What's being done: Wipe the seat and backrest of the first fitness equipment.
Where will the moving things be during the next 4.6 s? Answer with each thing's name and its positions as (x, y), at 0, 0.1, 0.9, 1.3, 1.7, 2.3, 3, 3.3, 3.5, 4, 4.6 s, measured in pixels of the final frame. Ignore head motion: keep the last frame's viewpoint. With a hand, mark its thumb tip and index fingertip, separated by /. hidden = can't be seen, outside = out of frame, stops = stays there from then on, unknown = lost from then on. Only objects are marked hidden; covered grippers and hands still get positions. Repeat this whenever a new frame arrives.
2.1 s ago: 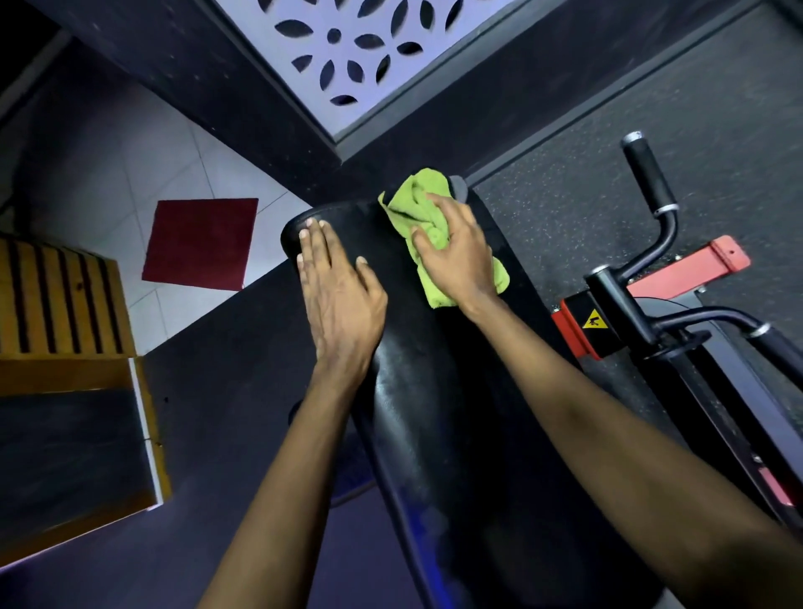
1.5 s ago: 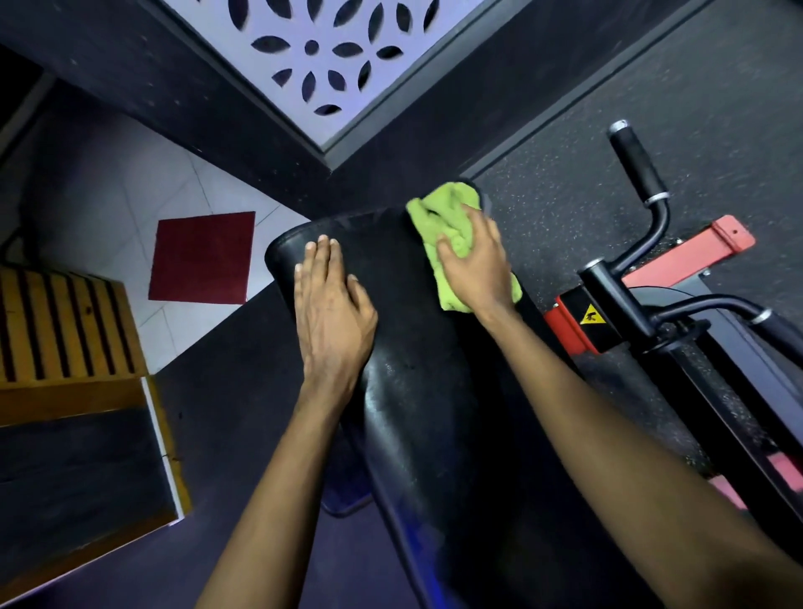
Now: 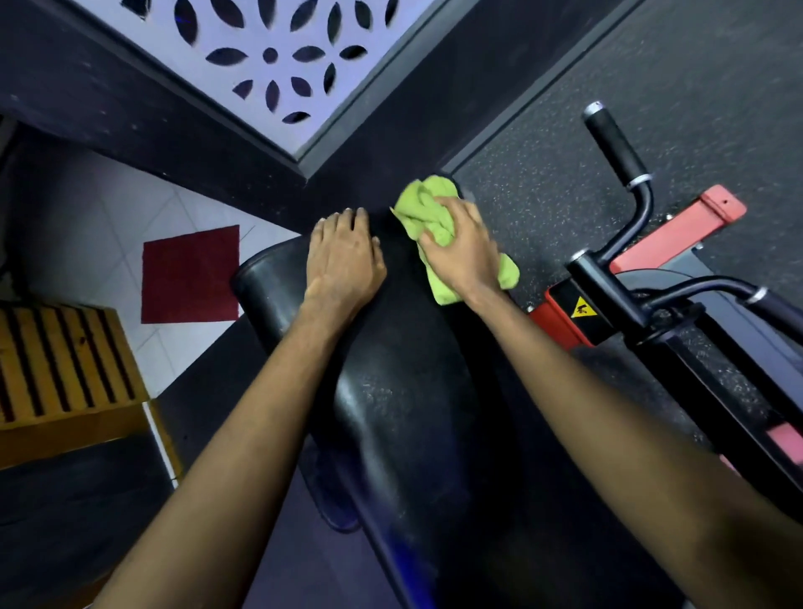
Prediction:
green microfiber cloth: (442, 236) (437, 225) (479, 252) (453, 230) (442, 218) (509, 297) (560, 360) (549, 364) (564, 429) (547, 451) (393, 442)
left hand: (372, 239)/(357, 210) (378, 234)/(362, 208) (406, 222)/(397, 193) (380, 226)/(380, 202) (412, 210)/(388, 175) (418, 222)/(407, 191) (416, 221)/(401, 196) (358, 237)/(349, 225) (305, 249)/(308, 227) (279, 263)/(294, 243) (251, 259)/(276, 255)
right hand: (424, 233)/(432, 201) (419, 225)/(427, 193) (473, 253)/(476, 237) (446, 228)/(450, 199) (432, 220)/(434, 189) (503, 289)/(518, 264) (557, 359)/(583, 333) (539, 362)/(567, 331) (559, 437)/(593, 404) (530, 453)/(570, 419) (371, 433)/(403, 386)

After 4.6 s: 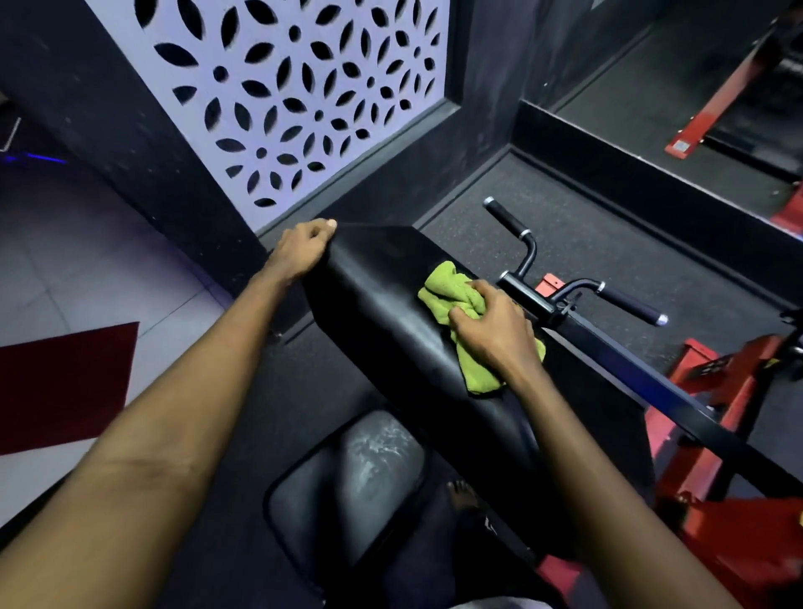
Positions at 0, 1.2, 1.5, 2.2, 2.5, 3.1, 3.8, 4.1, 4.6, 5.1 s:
green microfiber cloth: (464, 320) (349, 253) (344, 264) (342, 222) (369, 226) (370, 229) (321, 233) (311, 250) (309, 286) (307, 295)
left hand: (334, 223)/(338, 233) (307, 289)/(322, 263) (307, 283)/(325, 264) (305, 273)/(318, 252) (306, 275)/(320, 255) (303, 272)/(328, 252) (348, 213)/(368, 221) (346, 220)/(365, 223) (343, 226)/(366, 231) (322, 226)/(365, 229)
right hand: (455, 306)/(465, 281) (331, 245)/(358, 226) (330, 261)/(354, 240) (330, 215)/(342, 202) (356, 220)/(371, 212) (366, 215)/(381, 212) (300, 258)/(317, 234) (291, 279)/(303, 243) (288, 296)/(308, 283) (288, 307)/(308, 288)

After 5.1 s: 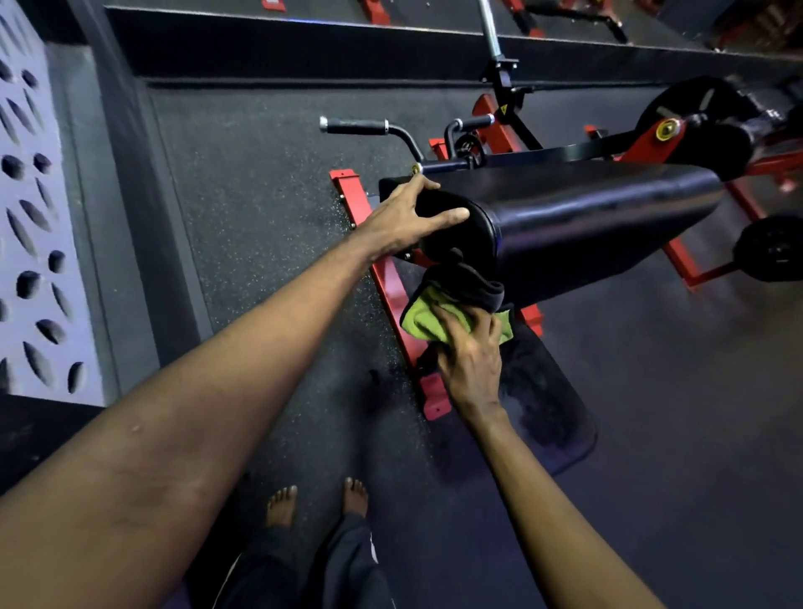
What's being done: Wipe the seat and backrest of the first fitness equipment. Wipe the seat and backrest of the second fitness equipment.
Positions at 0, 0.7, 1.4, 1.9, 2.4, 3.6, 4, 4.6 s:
green microfiber cloth: (449, 311) (483, 381) outside outside outside outside outside outside
left hand: (466, 212)/(439, 194) (493, 210)/(466, 188) outside outside outside outside outside outside
right hand: (443, 344)/(440, 306) (480, 375)/(479, 347) outside outside outside outside outside outside

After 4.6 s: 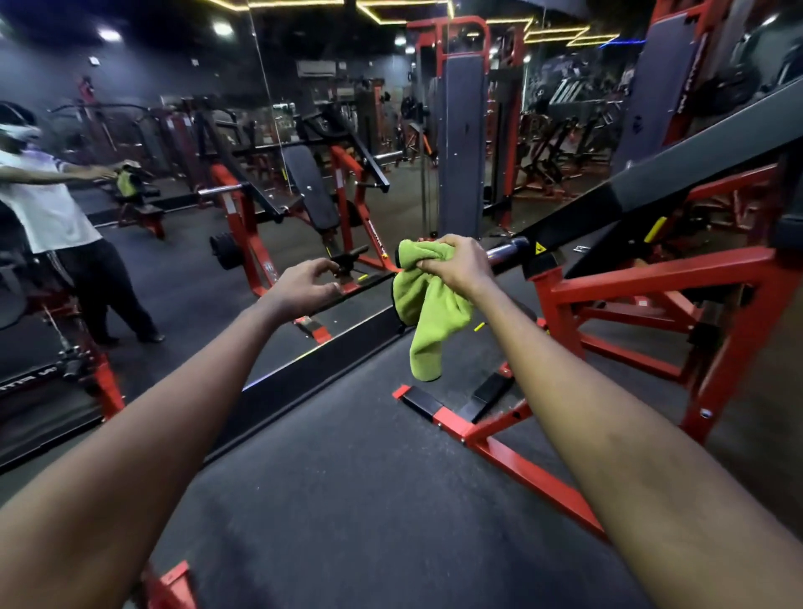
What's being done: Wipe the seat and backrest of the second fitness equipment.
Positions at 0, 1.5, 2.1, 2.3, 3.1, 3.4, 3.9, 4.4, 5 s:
green microfiber cloth: (430, 301) (436, 208) (454, 205) (466, 202) (489, 232) (500, 243) (499, 277) (492, 296) (486, 292)
left hand: (342, 289)/(340, 275) (383, 203)/(386, 198) (416, 194)/(423, 189) (431, 197)/(438, 193) (475, 219)/(486, 214) (487, 234)/(498, 230) (494, 266)/(501, 268) (484, 290)/(492, 290) (487, 284)/(492, 288)
right hand: (418, 267)/(431, 255) (434, 189)/(443, 188) (456, 188)/(465, 189) (469, 188)/(477, 188) (496, 220)/(504, 224) (506, 234)/(514, 238) (504, 272)/(511, 277) (488, 294)/(500, 297) (479, 292)/(486, 291)

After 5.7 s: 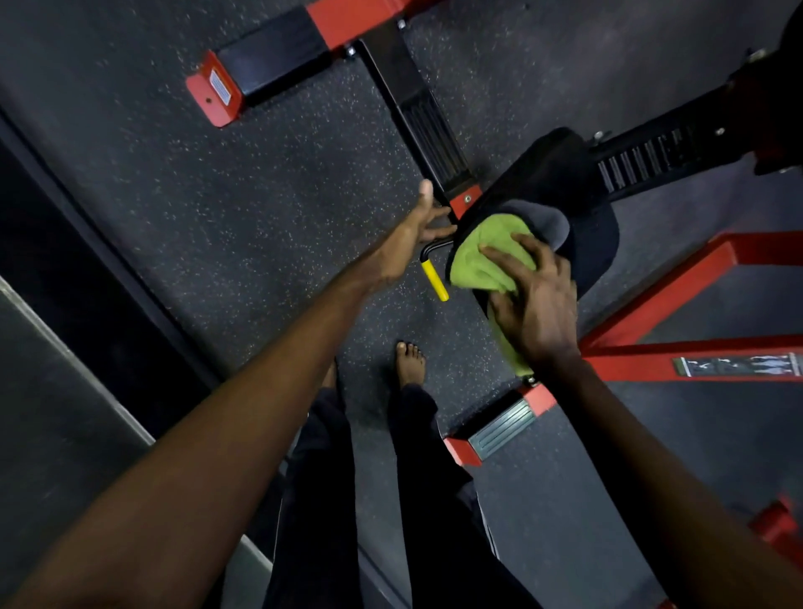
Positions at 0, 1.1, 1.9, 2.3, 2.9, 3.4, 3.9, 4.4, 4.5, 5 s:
green microfiber cloth: (499, 264) (518, 235) (498, 274) (563, 291) (554, 309) (572, 302) (573, 275) (576, 239) (566, 244) (547, 204)
left hand: (421, 191)/(446, 214) (469, 265)/(463, 228) (435, 179)/(475, 213) (488, 235)/(479, 214) (510, 243)/(479, 196) (507, 210)/(480, 194) (494, 210)/(478, 190) (487, 214)/(480, 196) (487, 214)/(480, 199) (501, 232)/(483, 196)
right hand: (492, 295)/(484, 248) (497, 230)/(496, 192) (487, 314)/(470, 274) (552, 278)/(563, 257) (561, 292)/(583, 277) (580, 286)/(599, 279) (570, 247)/(588, 229) (570, 209)/(584, 189) (554, 222)/(566, 199) (527, 181)/(537, 157)

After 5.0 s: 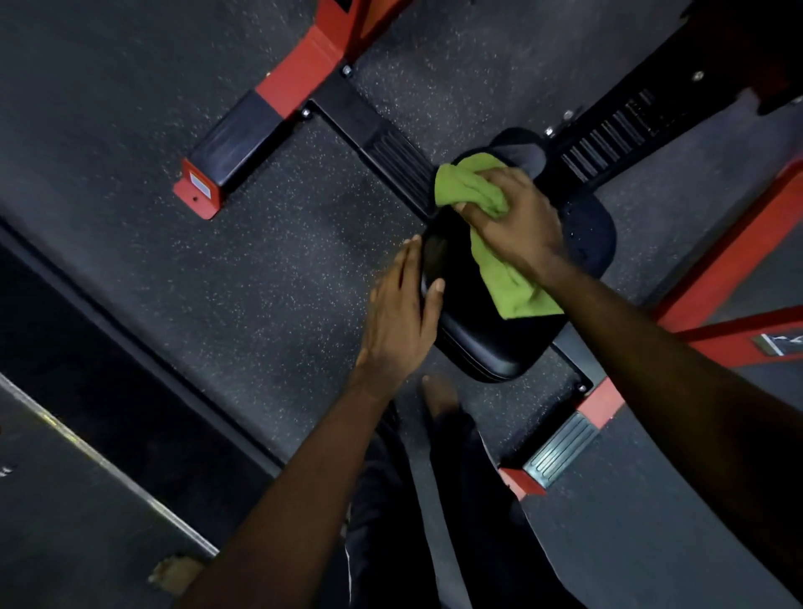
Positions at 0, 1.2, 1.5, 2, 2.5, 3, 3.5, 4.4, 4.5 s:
green microfiber cloth: (492, 230) (529, 260) (505, 191) (535, 223) (560, 213) (574, 229) (577, 233) (582, 283) (585, 283)
left hand: (436, 280)/(415, 243) (451, 234)/(436, 208) (450, 234)/(436, 207) (465, 227)/(460, 190) (475, 221)/(464, 187) (504, 211)/(480, 171) (508, 210)/(484, 167) stops
right hand: (459, 213)/(468, 183) (509, 225)/(531, 204) (479, 174)/(487, 145) (503, 192)/(520, 168) (542, 174)/(565, 162) (565, 198)/(585, 184) (566, 197)/(588, 182) (606, 246)/(619, 249) (611, 249)/(622, 252)

